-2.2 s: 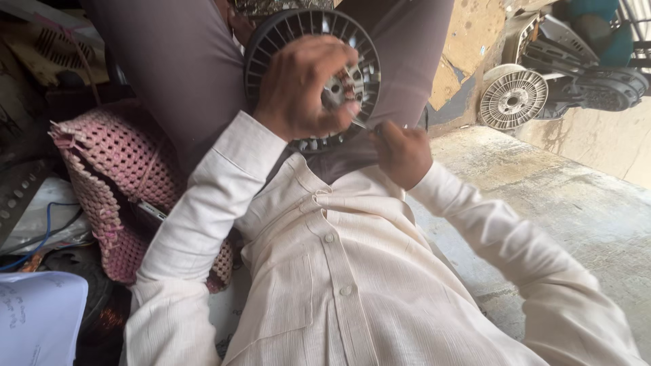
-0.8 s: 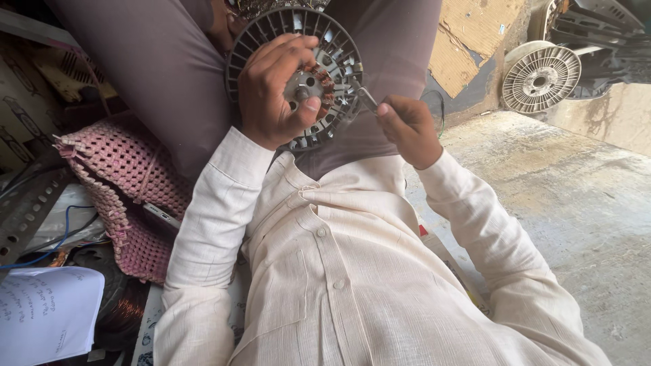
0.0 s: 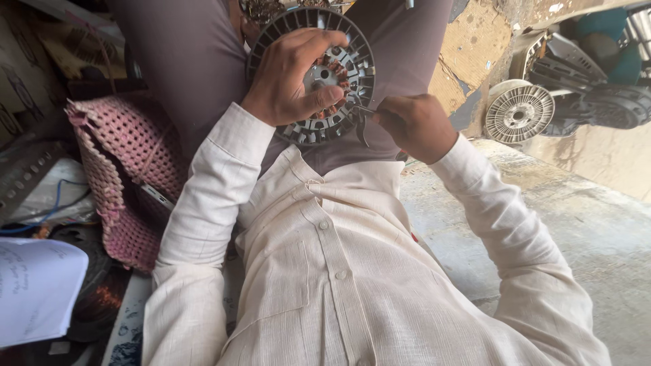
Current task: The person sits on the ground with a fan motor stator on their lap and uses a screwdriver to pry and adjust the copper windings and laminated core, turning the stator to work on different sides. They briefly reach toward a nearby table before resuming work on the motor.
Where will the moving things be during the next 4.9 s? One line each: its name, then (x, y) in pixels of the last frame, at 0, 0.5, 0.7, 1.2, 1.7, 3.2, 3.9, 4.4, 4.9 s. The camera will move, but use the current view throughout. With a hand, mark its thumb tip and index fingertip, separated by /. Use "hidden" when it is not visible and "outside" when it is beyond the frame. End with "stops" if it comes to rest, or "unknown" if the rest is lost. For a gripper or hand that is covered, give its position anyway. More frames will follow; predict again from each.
blue-handled metal pliers: (373, 114) (373, 112) (374, 108) (374, 120) (379, 120) (373, 126) (365, 117) (367, 124) (378, 126)
left hand: (339, 98)/(340, 45) (347, 98)/(340, 45) (349, 88)/(339, 43) (353, 96)/(339, 53) (348, 94)/(340, 49) (340, 98)/(334, 52) (341, 94)/(333, 54) (346, 97)/(336, 54) (350, 100)/(338, 52)
right hand: (379, 115)/(378, 115) (370, 122)/(369, 118) (375, 114)/(378, 106) (368, 126)/(374, 121) (374, 154)/(362, 132) (373, 135)/(376, 130) (368, 124)/(364, 113) (363, 130)/(368, 121) (369, 159)/(363, 131)

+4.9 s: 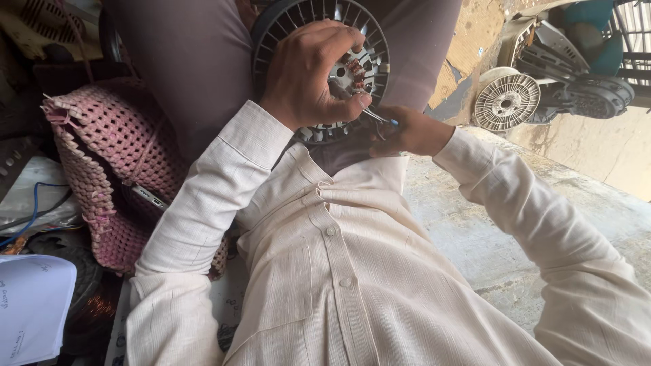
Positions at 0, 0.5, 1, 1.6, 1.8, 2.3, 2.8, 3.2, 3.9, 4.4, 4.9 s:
blue-handled metal pliers: (384, 120) (378, 127) (377, 133) (386, 120) (387, 111) (377, 116) (376, 121) (374, 125) (381, 121) (378, 113) (386, 107)
left hand: (371, 98)/(354, 43) (366, 102)/(351, 48) (362, 91)/(349, 42) (364, 92)/(346, 44) (365, 91)/(350, 42) (366, 97)/(355, 33) (375, 94)/(361, 35) (368, 92)/(355, 39) (365, 84)/(337, 34) (367, 88)/(355, 31) (360, 81)/(350, 31)
right hand: (375, 155)/(367, 124) (361, 147)/(367, 131) (373, 137)/(385, 129) (393, 128)/(391, 127) (391, 118)/(390, 119) (381, 123)/(383, 121) (367, 147)/(367, 134) (354, 129)/(370, 123) (382, 129)/(389, 129) (387, 120)/(384, 123) (391, 112)/(391, 107)

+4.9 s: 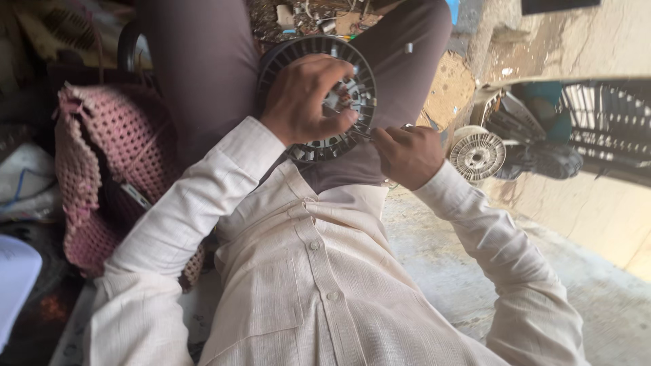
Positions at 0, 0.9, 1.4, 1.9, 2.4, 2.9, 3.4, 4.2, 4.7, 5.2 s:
blue-handled metal pliers: (372, 139) (366, 146) (374, 143) (370, 143) (372, 155) (372, 152) (373, 152) (352, 161) (357, 151) (359, 147)
left hand: (352, 110)/(347, 69) (355, 113)/(343, 76) (354, 104)/(352, 66) (356, 113)/(349, 75) (357, 119)/(351, 83) (359, 115)/(349, 80) (358, 119)/(350, 87) (350, 128)/(342, 83) (351, 111)/(342, 76) (358, 110)/(345, 76)
right hand: (376, 144)/(377, 140) (360, 154)/(364, 145) (379, 151)/(378, 147) (371, 149)/(376, 148) (361, 164)/(370, 148) (364, 175)/(355, 164) (362, 178)/(352, 168) (342, 167)/(351, 167) (355, 165)/(363, 158) (361, 164)/(364, 153)

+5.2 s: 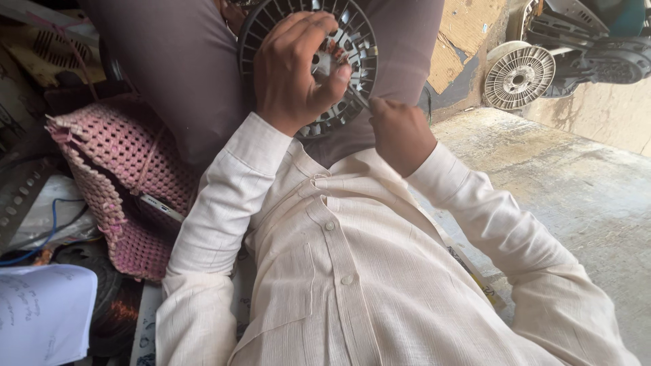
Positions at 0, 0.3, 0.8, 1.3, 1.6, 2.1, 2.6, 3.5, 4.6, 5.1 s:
blue-handled metal pliers: (366, 103) (369, 100) (376, 91) (381, 102) (381, 104) (367, 114) (370, 108) (373, 101) (386, 95) (385, 95)
left hand: (349, 65)/(330, 25) (349, 67)/(330, 26) (346, 68)/(331, 26) (349, 75)/(331, 30) (346, 76)/(331, 32) (351, 86)/(335, 26) (347, 72)/(335, 24) (352, 70)/(337, 23) (357, 69)/(342, 27) (352, 74)/(340, 27)
right hand: (372, 121)/(373, 109) (379, 117)/(373, 94) (374, 102)/(375, 100) (371, 126)/(357, 92) (366, 130)/(368, 117) (340, 130)/(354, 122) (363, 113)/(366, 117) (364, 108)/(373, 100) (384, 109)/(375, 108) (379, 125)/(373, 114)

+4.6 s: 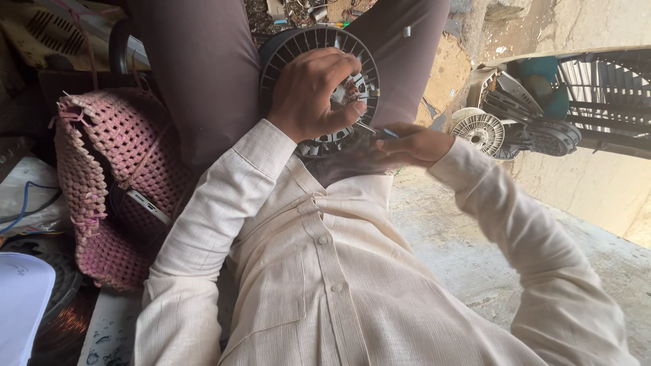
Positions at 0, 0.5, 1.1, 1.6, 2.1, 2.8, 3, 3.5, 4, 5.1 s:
blue-handled metal pliers: (378, 132) (377, 133) (360, 143) (356, 143) (366, 123) (374, 138) (371, 138) (361, 148) (357, 136) (362, 130)
left hand: (366, 105)/(354, 69) (362, 108)/(352, 69) (362, 114)/(351, 65) (357, 102)/(346, 63) (354, 102)/(347, 65) (364, 111)/(351, 72) (363, 109)/(350, 72) (358, 111)/(346, 71) (353, 95)/(338, 67) (358, 97)/(355, 47)
right hand: (376, 144)/(366, 143) (369, 158)/(363, 148) (336, 155)/(358, 149) (348, 149)/(363, 139) (364, 132)/(363, 124) (358, 149)/(367, 130) (354, 156)/(359, 142) (343, 149)/(353, 149) (355, 134)/(356, 156) (361, 132)/(366, 137)

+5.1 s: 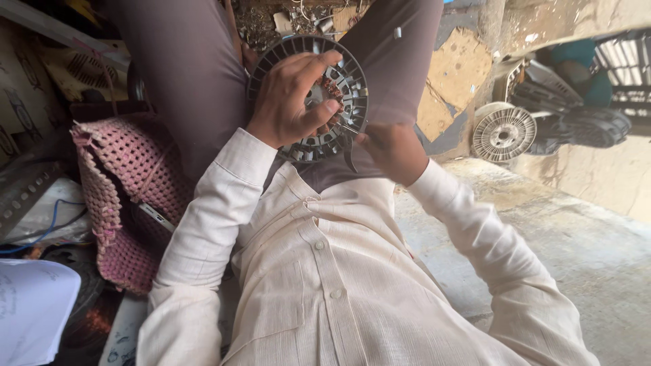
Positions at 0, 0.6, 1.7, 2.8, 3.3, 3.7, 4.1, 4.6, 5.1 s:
blue-handled metal pliers: (359, 135) (370, 131) (370, 143) (360, 146) (365, 140) (360, 136) (364, 141) (362, 138) (372, 142)
left hand: (338, 103)/(336, 54) (340, 100)/(329, 60) (342, 109)/(328, 63) (330, 110)/(324, 58) (331, 110)/(322, 60) (329, 106)/(325, 59) (338, 107)/(329, 58) (343, 105)/(331, 54) (341, 107)/(330, 62)
right hand: (358, 137)/(364, 142) (365, 127)/(382, 128) (359, 174)/(356, 158) (352, 153)/(368, 141) (366, 148)/(370, 148) (362, 139)/(370, 143) (360, 143)/(367, 145) (359, 139)/(367, 141) (361, 169)/(357, 150)

